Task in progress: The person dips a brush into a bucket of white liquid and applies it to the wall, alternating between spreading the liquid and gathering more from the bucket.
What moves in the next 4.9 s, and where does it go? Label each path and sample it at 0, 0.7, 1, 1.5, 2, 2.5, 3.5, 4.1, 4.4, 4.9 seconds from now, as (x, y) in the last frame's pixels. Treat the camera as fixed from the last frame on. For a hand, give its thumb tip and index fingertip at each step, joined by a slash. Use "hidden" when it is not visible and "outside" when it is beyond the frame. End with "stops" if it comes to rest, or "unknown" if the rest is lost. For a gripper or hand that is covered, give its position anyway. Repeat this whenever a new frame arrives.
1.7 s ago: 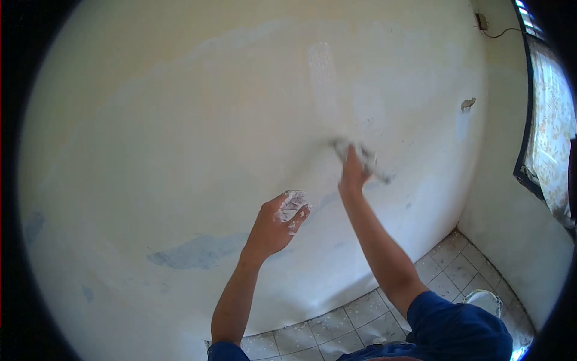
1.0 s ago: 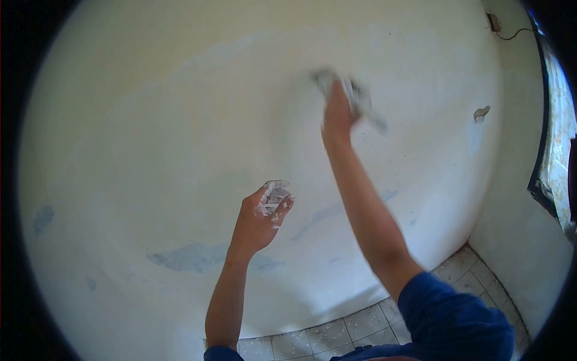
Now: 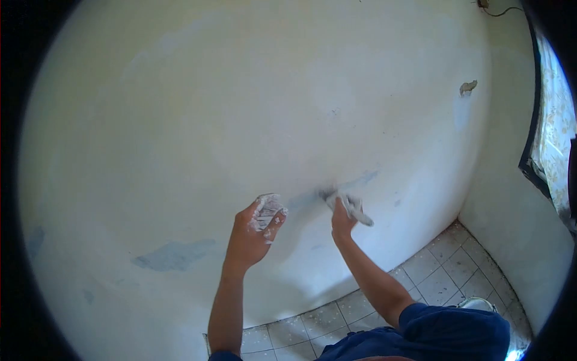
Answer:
paint-covered brush: (348, 206) (374, 231) (428, 302) (476, 325) (470, 320) (491, 297) outside outside (342, 140) (324, 105)
left hand: (281, 216)/(278, 202) (286, 227)/(286, 218) (349, 273)/(352, 268) (446, 332)/(448, 315) (447, 333)/(449, 317) (422, 282)/(417, 269) (270, 99)/(266, 88) (262, 100)/(255, 89) (268, 93)/(261, 83) (269, 96)/(262, 86)
right hand: (338, 187)/(344, 181) (370, 227)/(376, 225) (431, 292)/(438, 289) (469, 325)/(473, 319) (464, 320)/(466, 317) (496, 293)/(494, 291) outside outside (335, 115)/(340, 114) (313, 95)/(323, 86)

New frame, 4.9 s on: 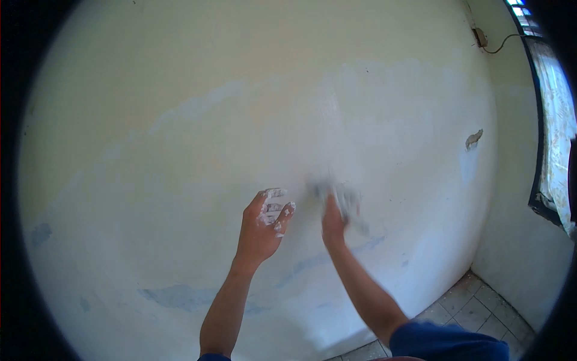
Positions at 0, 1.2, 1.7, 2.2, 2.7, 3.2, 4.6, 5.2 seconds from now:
paint-covered brush: (342, 202) (363, 162) (450, 298) outside outside outside (367, 276) (359, 279)
left hand: (291, 207)/(285, 194) (288, 205)/(284, 195) (329, 253)/(331, 243) outside/(428, 355) outside outside (293, 274)/(293, 264) (305, 256)/(303, 249)
right hand: (332, 192)/(342, 182) (351, 156)/(361, 153) (453, 292)/(453, 292) outside outside outside (365, 263)/(371, 263) (356, 266)/(362, 267)

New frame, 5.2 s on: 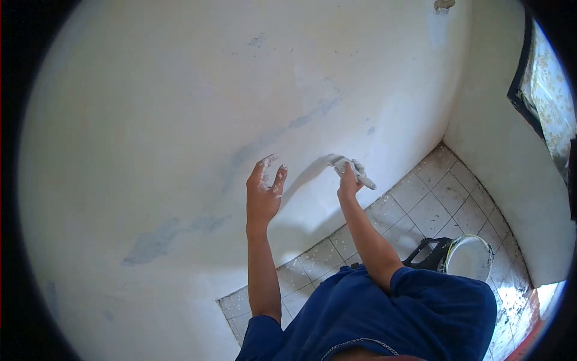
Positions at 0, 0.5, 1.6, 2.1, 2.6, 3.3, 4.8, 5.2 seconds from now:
paint-covered brush: (352, 170) (333, 166) (327, 105) (329, 59) (345, 105) (346, 68) (399, 235) (459, 303)
left hand: (283, 167)/(276, 157) (272, 184)/(266, 174) (278, 195)/(270, 181) (282, 193)/(275, 180) (282, 190)/(274, 176) (280, 189)/(271, 176) (299, 267)/(298, 258) (393, 289)/(394, 281)
right hand: (344, 154)/(350, 153) (327, 155)/(333, 152) (321, 107)/(329, 103) (317, 63)/(328, 57) (337, 97)/(343, 93) (335, 57)/(337, 54) (399, 234)/(403, 227) (463, 297)/(464, 292)

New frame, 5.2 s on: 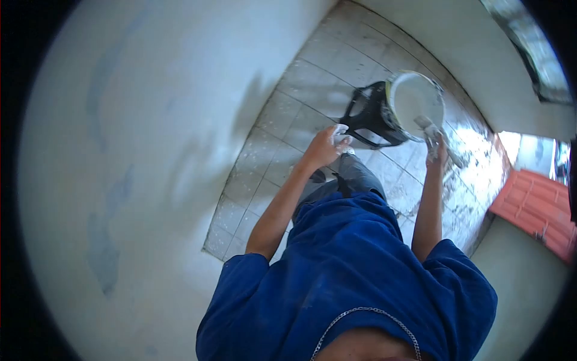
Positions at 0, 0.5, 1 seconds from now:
paint-covered brush: (436, 140) (425, 110) (428, 114)
left hand: (348, 139)/(344, 128) (409, 129)/(404, 114) (404, 129)/(399, 111)
right hand: (439, 132)/(437, 126) (420, 112)/(421, 106) (419, 115)/(419, 110)

